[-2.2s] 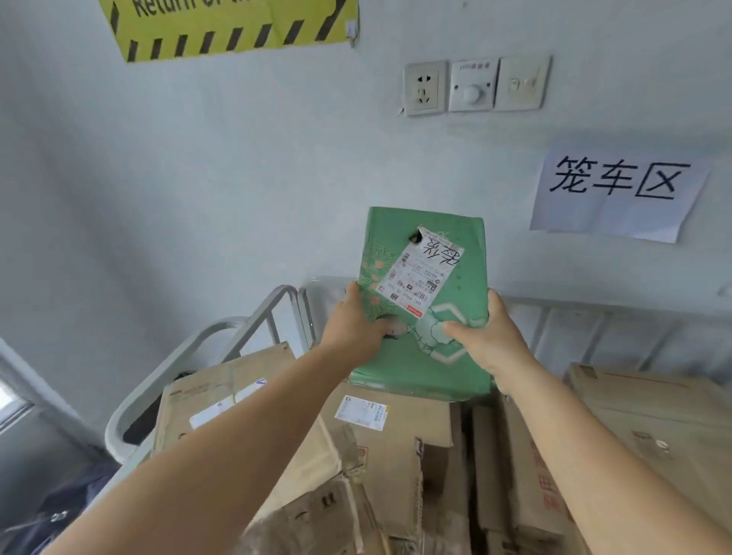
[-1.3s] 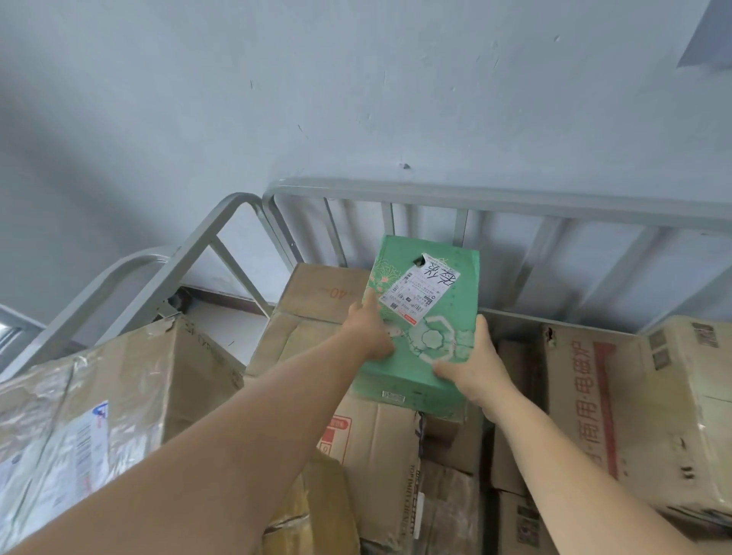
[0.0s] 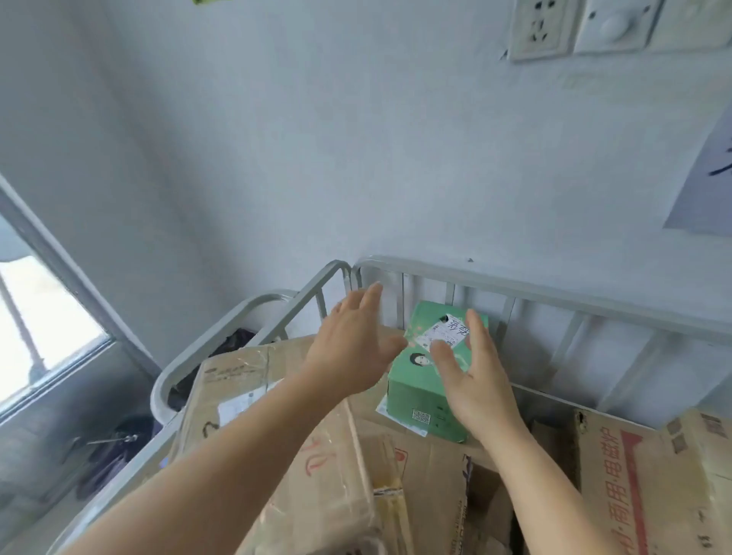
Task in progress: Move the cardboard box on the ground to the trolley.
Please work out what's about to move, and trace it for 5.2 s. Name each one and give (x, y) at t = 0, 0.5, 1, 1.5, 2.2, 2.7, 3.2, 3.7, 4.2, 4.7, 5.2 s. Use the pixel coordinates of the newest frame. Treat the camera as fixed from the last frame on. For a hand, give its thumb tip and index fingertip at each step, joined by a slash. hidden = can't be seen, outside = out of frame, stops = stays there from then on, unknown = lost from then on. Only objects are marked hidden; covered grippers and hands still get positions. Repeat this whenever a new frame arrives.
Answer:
brown box with white label and handwriting: (286, 452) (263, 496) (343, 478) (596, 445) (544, 396) (469, 368) (446, 355) (444, 367) stops
cardboard box with yellow tape: (389, 509) (389, 509) (389, 509) (389, 509) (389, 509) (389, 509) (389, 509) (389, 509) (320, 544) (305, 510) (297, 460)
left hand: (405, 330)/(377, 273) (243, 476)/(225, 433) (320, 469)/(293, 402) (575, 429)/(528, 364) (531, 391)/(508, 354) (453, 375)/(435, 343) (423, 376)/(409, 344) (377, 465)/(360, 427) (331, 525)/(325, 447) (284, 482)/(263, 452) (282, 467)/(265, 419)
right hand: (433, 338)/(468, 303) (298, 459)/(358, 391) (384, 474)/(416, 410) (651, 455)/(669, 410) (573, 412)/(587, 397) (495, 383)/(520, 367) (470, 374)/(499, 358) (418, 443)/(455, 426) outside/(463, 554) (322, 517)/(379, 490) (318, 461)/(357, 426)

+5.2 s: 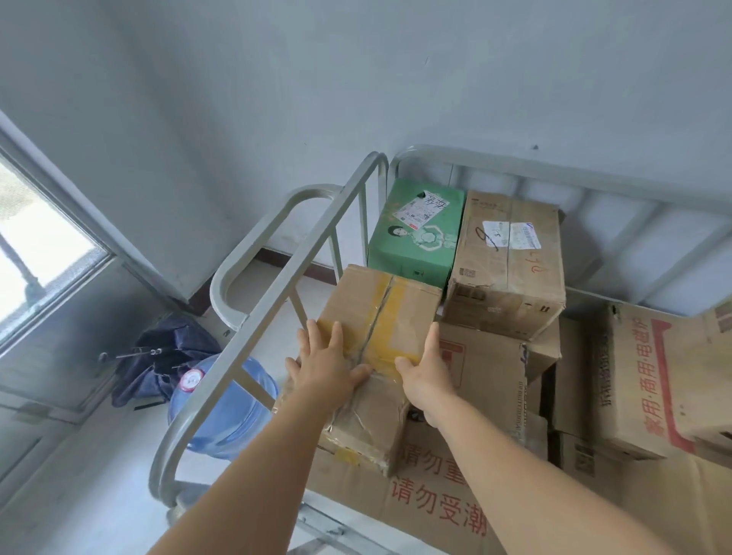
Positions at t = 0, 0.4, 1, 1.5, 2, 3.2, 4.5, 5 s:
cardboard box with pink printed tape: outside outside outside outside outside (612, 447) (562, 478) (561, 471)
left hand: (367, 361)/(337, 318) (398, 362)/(375, 313) outside/(696, 419) outside outside (651, 539)/(581, 452) outside/(501, 470) (548, 554)/(508, 459)
right hand: (407, 354)/(441, 319) (427, 362)/(462, 321) outside outside outside outside outside outside

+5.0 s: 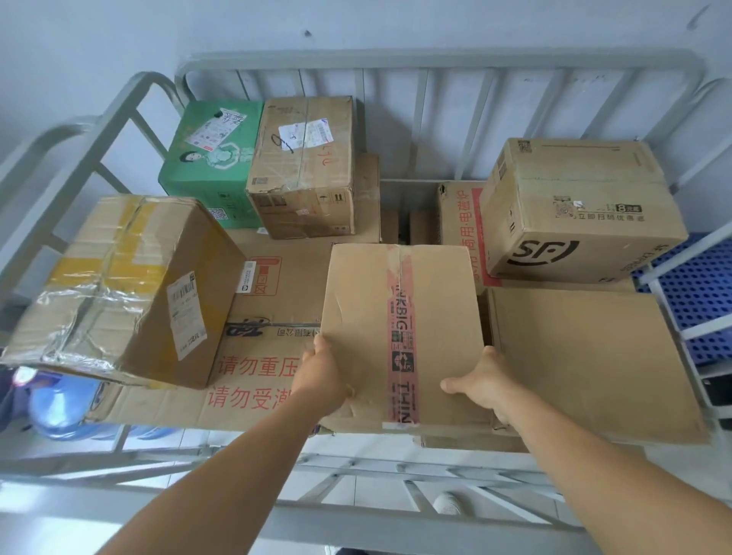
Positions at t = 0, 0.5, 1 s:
left hand: (349, 393)/(316, 334) (356, 401)/(334, 335) (381, 423)/(389, 344)
right hand: (440, 386)/(485, 351) (443, 391)/(495, 344) (442, 428)/(462, 341)

